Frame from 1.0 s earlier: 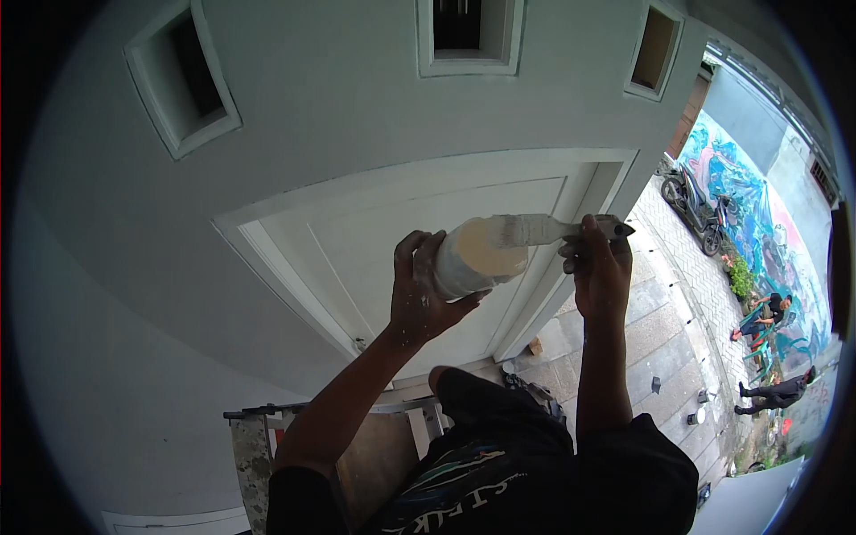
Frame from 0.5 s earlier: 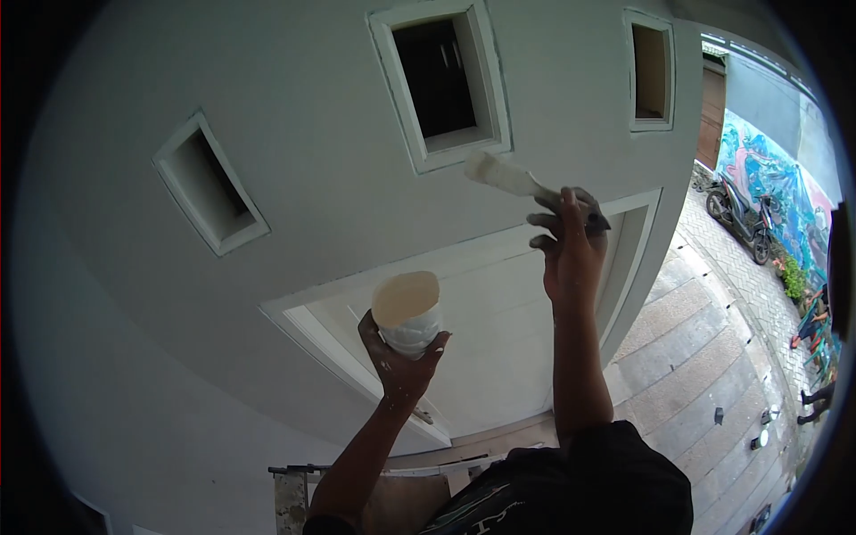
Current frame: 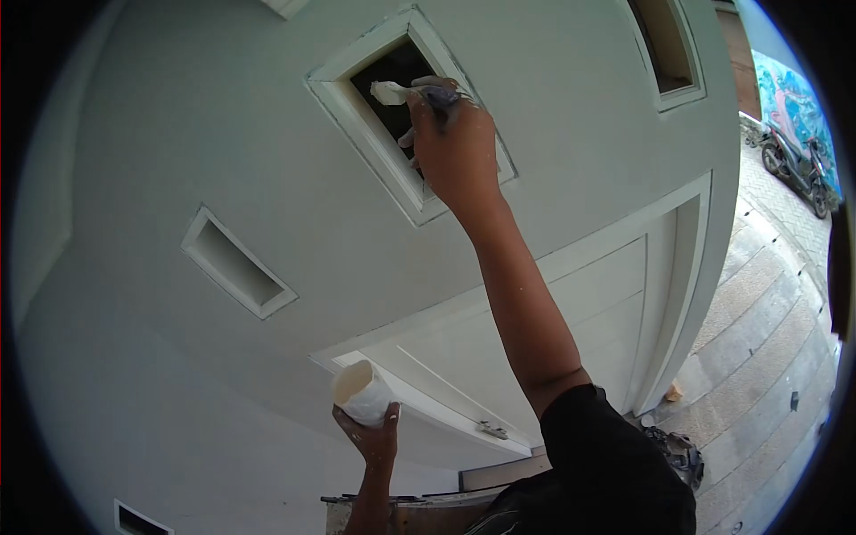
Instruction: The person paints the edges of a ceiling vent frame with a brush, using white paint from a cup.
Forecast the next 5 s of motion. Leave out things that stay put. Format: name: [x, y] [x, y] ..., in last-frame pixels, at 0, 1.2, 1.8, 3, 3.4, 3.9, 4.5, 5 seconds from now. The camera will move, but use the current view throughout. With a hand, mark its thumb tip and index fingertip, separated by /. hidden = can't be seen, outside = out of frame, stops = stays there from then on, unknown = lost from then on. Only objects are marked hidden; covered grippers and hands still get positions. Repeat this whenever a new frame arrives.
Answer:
paint-covered paintbrush: [415, 95] [402, 80] [394, 68] [411, 106] [416, 106] [432, 111] [404, 90] [412, 92]
right hand: [412, 99]/[412, 101] [406, 80]/[400, 84] [396, 73]/[402, 73] [419, 109]/[416, 107] [424, 104]/[421, 106] [437, 113]/[436, 119] [413, 95]/[411, 95] [411, 93]/[411, 93]

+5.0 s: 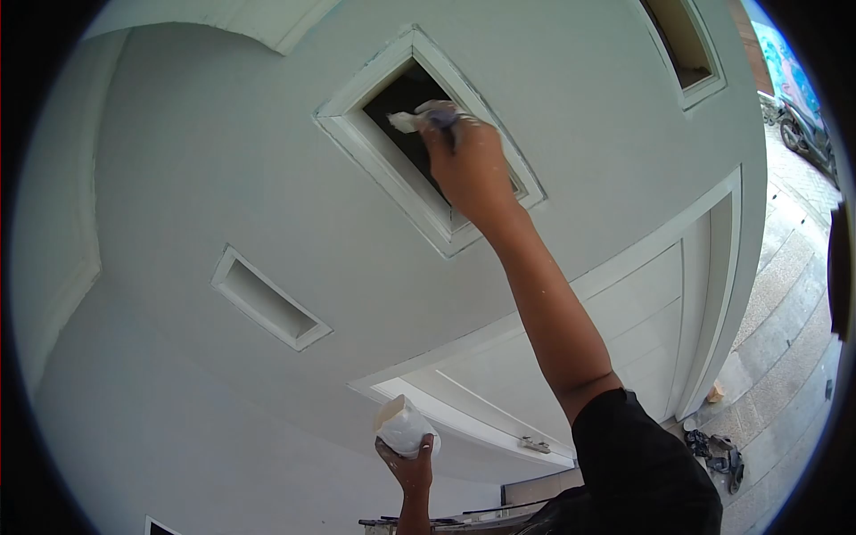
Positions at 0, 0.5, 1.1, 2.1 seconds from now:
paint-covered paintbrush: [425, 120] [434, 159] [450, 135] [437, 170]
right hand: [424, 122]/[425, 121] [435, 157]/[434, 151] [453, 138]/[452, 138] [444, 169]/[444, 166]

